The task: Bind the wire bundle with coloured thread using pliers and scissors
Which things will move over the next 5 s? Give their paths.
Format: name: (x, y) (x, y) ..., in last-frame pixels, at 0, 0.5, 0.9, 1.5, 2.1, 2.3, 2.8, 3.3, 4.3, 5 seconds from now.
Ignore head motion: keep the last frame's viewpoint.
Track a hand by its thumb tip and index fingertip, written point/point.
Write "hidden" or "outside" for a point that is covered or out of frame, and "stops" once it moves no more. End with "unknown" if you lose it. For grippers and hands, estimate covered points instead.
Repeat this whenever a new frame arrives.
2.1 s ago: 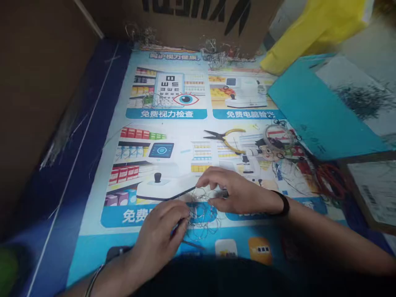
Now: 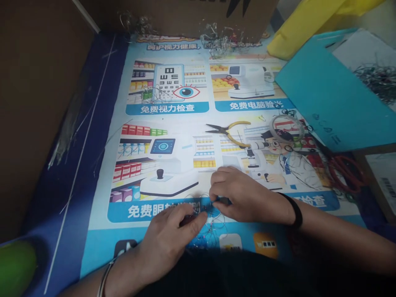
left hand: (189, 222)/(204, 214) (191, 223)/(205, 217) (186, 223)/(204, 216) (188, 224)/(203, 222) (188, 227)/(205, 224) (193, 229)/(203, 226) (195, 230)/(205, 224) (190, 228)/(205, 222) (187, 227)/(203, 219) (183, 223)/(197, 218)
right hand: (218, 200)/(219, 205) (222, 207)/(228, 210) (219, 196)/(219, 203) (212, 191)/(213, 199) (208, 192)/(205, 197) (208, 192)/(205, 197) (200, 198)/(197, 205) (202, 196)/(197, 200) (211, 202)/(214, 206) (210, 193)/(213, 200)

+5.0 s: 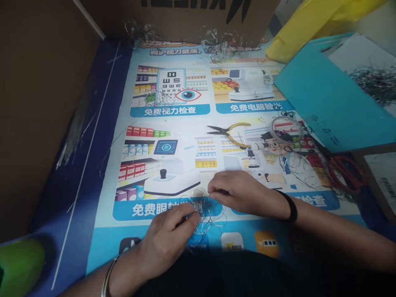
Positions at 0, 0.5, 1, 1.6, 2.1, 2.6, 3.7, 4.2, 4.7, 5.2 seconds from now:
tangled bundle of thin silver wire: (207, 215) (204, 212) (197, 209) (191, 207) (191, 206) (192, 206) (191, 209) (192, 207) (192, 204) (196, 202)
left hand: (186, 221)/(199, 216) (189, 224)/(197, 222) (185, 207)/(195, 205) (180, 205)/(185, 195) (176, 204)/(183, 197) (177, 206)/(184, 196) (177, 206)/(184, 197) (176, 207)/(184, 196) (177, 181)/(183, 183) (187, 180)/(188, 184)
right hand: (212, 192)/(215, 199) (208, 199)/(204, 197) (207, 210)/(196, 201) (202, 206)/(200, 208) (204, 203)/(203, 207) (202, 207)/(202, 208) (200, 213)/(202, 207) (203, 209)/(203, 208) (203, 205)/(204, 209) (204, 204)/(204, 210)

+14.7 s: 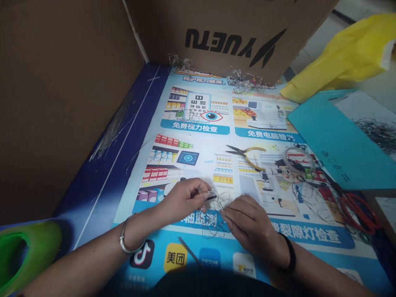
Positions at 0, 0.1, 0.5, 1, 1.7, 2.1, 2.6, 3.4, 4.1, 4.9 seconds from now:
left hand: (210, 195)/(205, 199) (210, 195)/(206, 198) (210, 195)/(206, 199) (211, 195)/(205, 200) (209, 196)/(208, 195) (208, 198)/(207, 194) (211, 204)/(210, 192) (209, 203)/(206, 207) (206, 204)/(205, 207) (206, 204)/(204, 205)

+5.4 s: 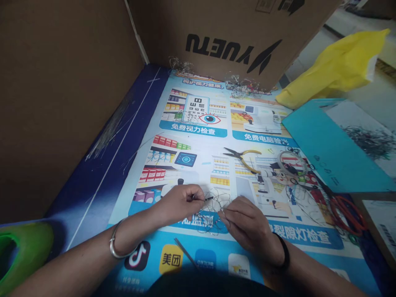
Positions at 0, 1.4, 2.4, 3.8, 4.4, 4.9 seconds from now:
left hand: (204, 205)/(202, 207) (202, 207)/(208, 201) (204, 207)/(204, 205) (204, 205)/(203, 206) (201, 204)/(200, 206) (205, 201)/(206, 201)
right hand: (224, 218)/(219, 218) (225, 218)/(219, 217) (226, 222)/(219, 219) (230, 199)/(223, 195) (215, 193)/(218, 200) (210, 197)/(209, 197)

